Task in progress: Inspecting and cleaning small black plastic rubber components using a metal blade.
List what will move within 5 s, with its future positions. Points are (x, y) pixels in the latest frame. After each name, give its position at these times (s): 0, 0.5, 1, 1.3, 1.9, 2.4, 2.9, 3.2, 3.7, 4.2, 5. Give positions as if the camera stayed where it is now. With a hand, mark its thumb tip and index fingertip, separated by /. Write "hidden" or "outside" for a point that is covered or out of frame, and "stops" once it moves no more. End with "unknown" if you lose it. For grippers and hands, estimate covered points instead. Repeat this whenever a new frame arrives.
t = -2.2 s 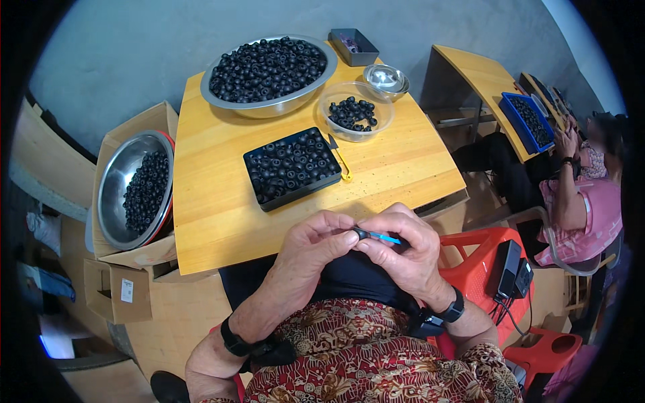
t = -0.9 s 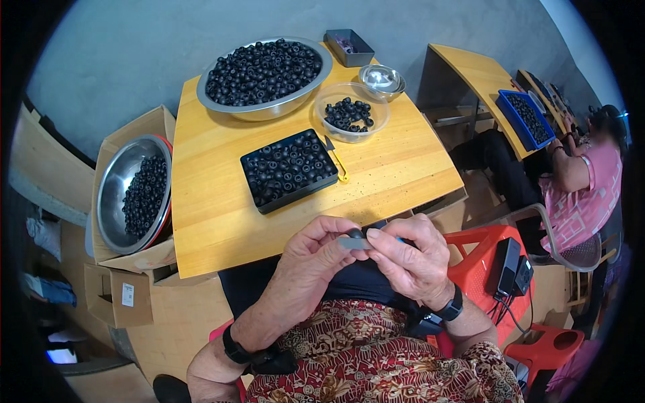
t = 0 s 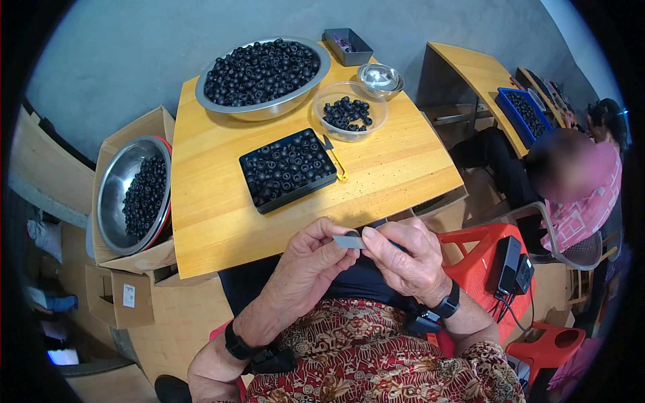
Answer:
metal blade with blue handle: (363, 243) (401, 222) (363, 247) (367, 253) (367, 239) (371, 233) (387, 225) (376, 238) (370, 232) (392, 235) (387, 236)
small black rubber cap: (352, 237) (353, 233) (357, 237) (359, 237) (356, 232) (360, 227) (359, 227) (363, 227) (360, 232) (364, 230) (368, 240)
left hand: (341, 242)/(343, 234) (341, 234)/(348, 231) (349, 242)/(350, 234) (351, 246)/(352, 231) (346, 242)/(347, 229) (352, 240)/(352, 229) (349, 231)/(352, 221) (349, 234)/(354, 221) (351, 240)/(357, 229) (353, 234)/(363, 216) (351, 236)/(358, 227)
right hand: (370, 249)/(365, 232) (387, 226)/(396, 204) (367, 253)/(367, 232) (370, 251)/(367, 236) (367, 251)/(370, 226) (373, 240)/(378, 218) (385, 235)/(392, 210) (377, 245)/(381, 222) (375, 240)/(377, 218) (377, 244)/(387, 216) (376, 253)/(369, 228)

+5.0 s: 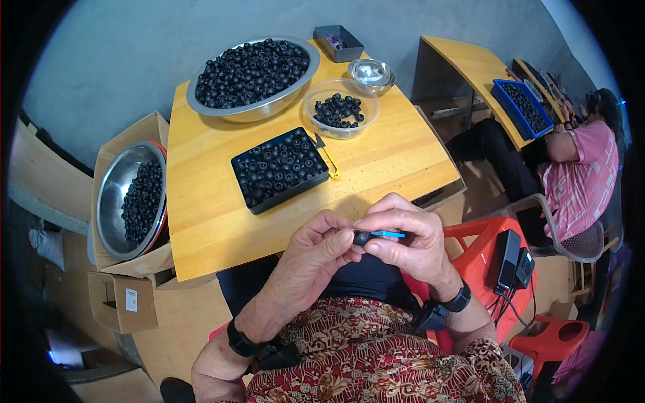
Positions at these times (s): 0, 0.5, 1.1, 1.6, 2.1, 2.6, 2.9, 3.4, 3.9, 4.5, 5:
metal blade with blue handle: (379, 234) (377, 228) (375, 227) (360, 225) (362, 221) (368, 195) (380, 210) (373, 226) (372, 226) (371, 232) (397, 192)
small black rubber cap: (360, 238) (360, 230) (356, 225) (346, 217) (353, 215) (360, 222) (359, 219) (363, 219) (363, 218) (362, 225) (368, 232)
left hand: (343, 234)/(350, 225) (348, 236)/(352, 221) (351, 233)/(351, 215) (344, 228)/(344, 212) (352, 225)/(352, 209) (360, 228)/(361, 213) (357, 227)/(359, 212) (360, 229)/(361, 211) (359, 229)/(363, 213) (356, 232)/(365, 222) (367, 243)/(374, 229)
right hand: (368, 252)/(360, 226) (366, 244)/(364, 218) (365, 239)/(361, 214) (369, 237)/(367, 211) (376, 232)/(372, 207) (386, 213)/(382, 189) (387, 216)/(391, 192) (385, 232)/(382, 208) (383, 231)/(379, 209) (386, 235)/(377, 211) (397, 202)/(402, 182)

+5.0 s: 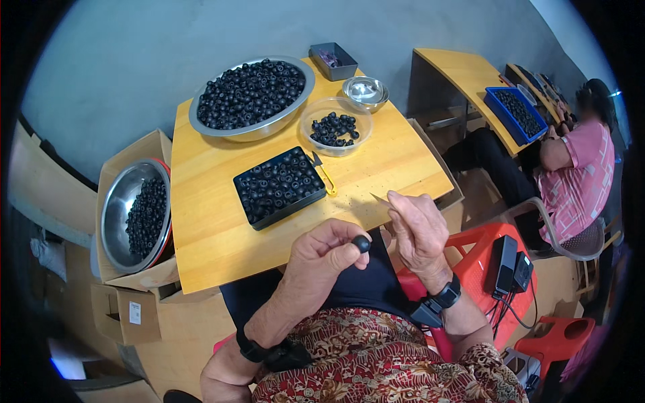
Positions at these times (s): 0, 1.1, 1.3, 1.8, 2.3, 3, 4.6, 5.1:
metal blade with blue handle: (389, 205) (376, 253) (382, 236) (371, 257) (385, 231) (371, 240) (367, 252) (370, 251)
small black rubber cap: (361, 244) (353, 231) (355, 229) (352, 234) stops
left hand: (360, 254)/(367, 241) (345, 237)/(353, 224) (348, 237)/(353, 224) (346, 237)/(352, 226) (347, 238)/(352, 222) (343, 239)/(348, 231) (350, 240)/(357, 226) (354, 244)/(352, 226)
right hand: (390, 214)/(393, 195) (374, 248)/(369, 233) (373, 242)/(376, 220) (369, 247)/(369, 240) (379, 243)/(382, 218) (372, 250)/(373, 224) (370, 252)/(367, 233) (373, 250)/(369, 232)

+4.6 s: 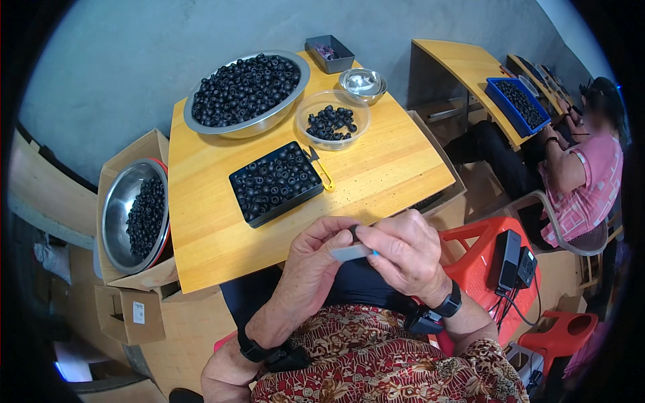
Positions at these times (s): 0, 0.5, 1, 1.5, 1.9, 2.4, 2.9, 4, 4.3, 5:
metal blade with blue handle: (365, 251) (368, 249) (369, 259) (376, 239) (380, 226) (376, 230) (370, 228) (413, 131) (410, 141) (385, 77)
left hand: (347, 238)/(355, 223) (351, 243)/(350, 224) (353, 238)/(347, 228) (349, 236)/(347, 226) (347, 238)/(353, 223) (346, 238)/(346, 227) (342, 232)/(342, 222) (295, 224)/(299, 219) (317, 242)/(316, 225) (448, 248)/(436, 203)
right hand: (368, 251)/(364, 231) (371, 248)/(367, 230) (370, 248)/(366, 237) (367, 244)/(370, 220) (368, 239)/(369, 216) (365, 242)/(365, 219) (359, 237)/(359, 216) (410, 126)/(403, 126) (407, 139)/(399, 141) (380, 84)/(376, 94)

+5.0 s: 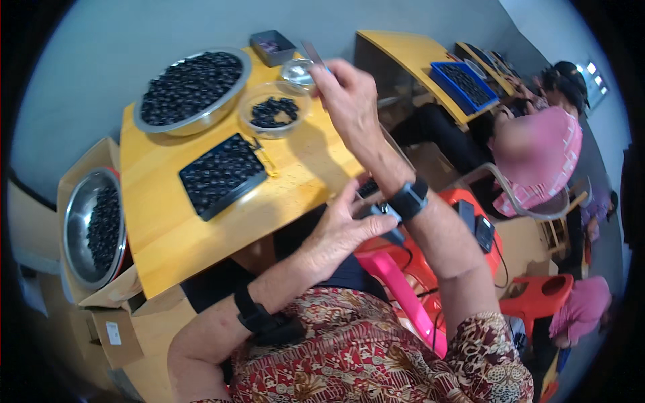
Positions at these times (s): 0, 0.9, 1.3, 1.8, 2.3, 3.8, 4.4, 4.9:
metal blade with blue handle: (321, 63) (322, 108) (322, 128) (320, 141) (282, 190) (291, 235) (293, 236) (306, 227)
small black rubber cap: hidden hidden hidden hidden (262, 200) (278, 233) stops
left hand: (395, 218)/(379, 179) (336, 257)/(338, 249) (261, 231)/(262, 214) (210, 200)/(212, 188) (252, 191)/(255, 178) (273, 243)/(272, 227) stops
right hand: (315, 70)/(313, 80) (384, 31)/(382, 31) (317, 138)/(311, 136) (317, 149)/(309, 149) (270, 212)/(267, 185) (287, 246)/(277, 225) (287, 246)/(282, 224) (302, 236)/(297, 216)

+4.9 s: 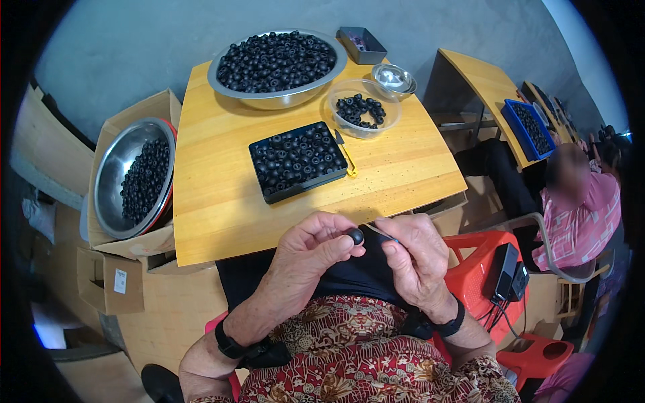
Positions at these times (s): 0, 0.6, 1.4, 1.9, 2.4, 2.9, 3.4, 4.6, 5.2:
metal blade with blue handle: (388, 237) (368, 245) (372, 220) (379, 239) (366, 248) (368, 251) (363, 243) (381, 236) (376, 235)
small black rubber cap: (355, 237) (353, 238) (374, 271) (352, 237) (356, 239) (357, 243) (353, 236) (359, 239) (351, 232)
left hand: (347, 241)/(351, 225) (341, 241)/(348, 232) (359, 259)/(362, 254) (341, 238)/(344, 230) (342, 240)/(348, 234) (342, 239)/(348, 238) (338, 237)/(340, 236) (344, 234)/(356, 233) (349, 239)/(352, 225)
right hand: (381, 244)/(383, 224) (372, 252)/(373, 228) (383, 230)/(382, 211) (377, 246)/(382, 223) (372, 252)/(373, 229) (371, 253)/(371, 231) (371, 243)/(369, 223) (365, 249)/(365, 225) (367, 243)/(366, 219)

